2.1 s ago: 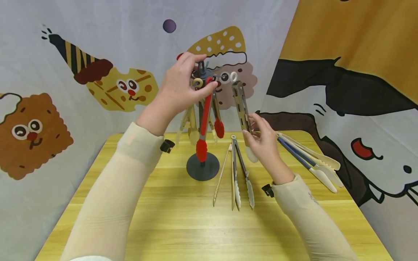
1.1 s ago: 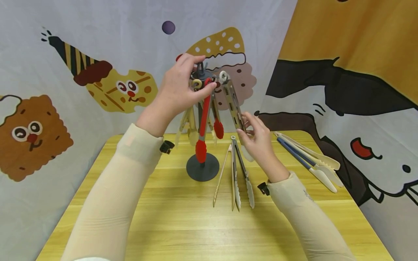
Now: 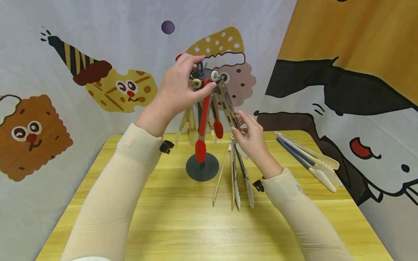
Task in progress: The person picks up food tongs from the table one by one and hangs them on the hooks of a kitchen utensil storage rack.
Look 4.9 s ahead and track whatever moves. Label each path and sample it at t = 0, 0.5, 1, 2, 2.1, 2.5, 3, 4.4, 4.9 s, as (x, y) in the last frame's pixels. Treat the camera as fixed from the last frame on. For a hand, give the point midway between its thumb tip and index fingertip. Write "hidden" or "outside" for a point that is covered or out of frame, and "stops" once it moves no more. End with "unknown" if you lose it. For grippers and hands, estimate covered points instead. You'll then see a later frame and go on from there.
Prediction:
perforated steel tongs with white tips: (230, 113) (228, 113) (225, 115) (220, 118) (219, 119) (217, 121) stops
right hand: (233, 120) (232, 121) (228, 122) (224, 123) (223, 123) (221, 123) (220, 124) (262, 133) (284, 141)

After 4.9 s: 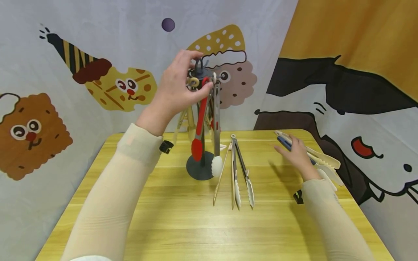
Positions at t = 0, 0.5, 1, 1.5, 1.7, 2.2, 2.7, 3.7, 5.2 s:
left hand: (209, 70) (207, 71) (207, 71) (207, 71) (207, 71) (206, 71) (205, 71) (195, 66) (207, 70)
right hand: (285, 140) (303, 149) (309, 159) (310, 164) (310, 166) (310, 165) (310, 163) (309, 165) (306, 163)

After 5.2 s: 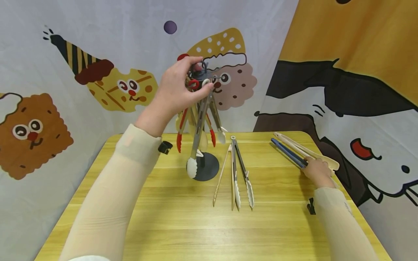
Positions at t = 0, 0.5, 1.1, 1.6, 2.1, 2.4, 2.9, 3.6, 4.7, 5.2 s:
blue tongs with white tips: (302, 163) (301, 156) (293, 143) (285, 135) (276, 132) (271, 130) (262, 124) (251, 117) (244, 112) (241, 111)
right hand: (305, 165) (303, 157) (296, 145) (287, 138) (278, 137) (274, 136) (264, 132) (253, 126) (247, 120) (244, 120)

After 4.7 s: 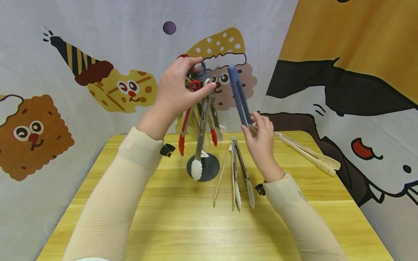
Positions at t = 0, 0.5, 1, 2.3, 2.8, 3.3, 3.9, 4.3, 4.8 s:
blue tongs with white tips: (244, 112) (241, 112) (241, 111) (239, 111) (236, 110) (230, 112) (226, 113) (222, 113) (221, 113)
right hand: (247, 120) (244, 120) (245, 118) (242, 119) (240, 116) (235, 118) (227, 121) (225, 122) (229, 125)

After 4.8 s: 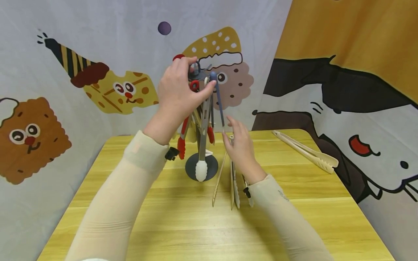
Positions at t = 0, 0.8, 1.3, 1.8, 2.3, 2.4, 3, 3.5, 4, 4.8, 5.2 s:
steel tongs with white grips and tips: (237, 175) (237, 175) (237, 175) (240, 172) (240, 172) (240, 172) (247, 169) (248, 169) (251, 164) (250, 151) (248, 145)
right hand: (226, 125) (248, 136) (246, 151) (240, 162) (237, 170) (238, 170) (249, 166) (250, 168) (253, 162) (254, 152) (253, 148)

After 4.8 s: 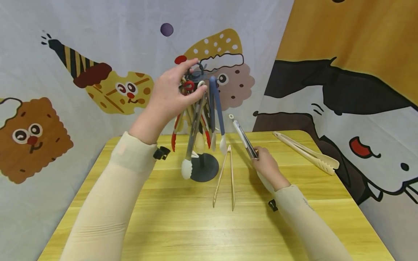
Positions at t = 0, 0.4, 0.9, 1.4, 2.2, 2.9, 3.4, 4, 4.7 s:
steel tongs with white grips and tips: (251, 152) (250, 145) (249, 140) (250, 140) (248, 137) (244, 125) (240, 121) (237, 123) (233, 123)
left hand: (203, 73) (203, 73) (202, 72) (200, 72) (192, 67) (201, 73) stops
right hand: (255, 153) (254, 149) (253, 146) (254, 146) (253, 144) (249, 137) (246, 137) (244, 139) (240, 138)

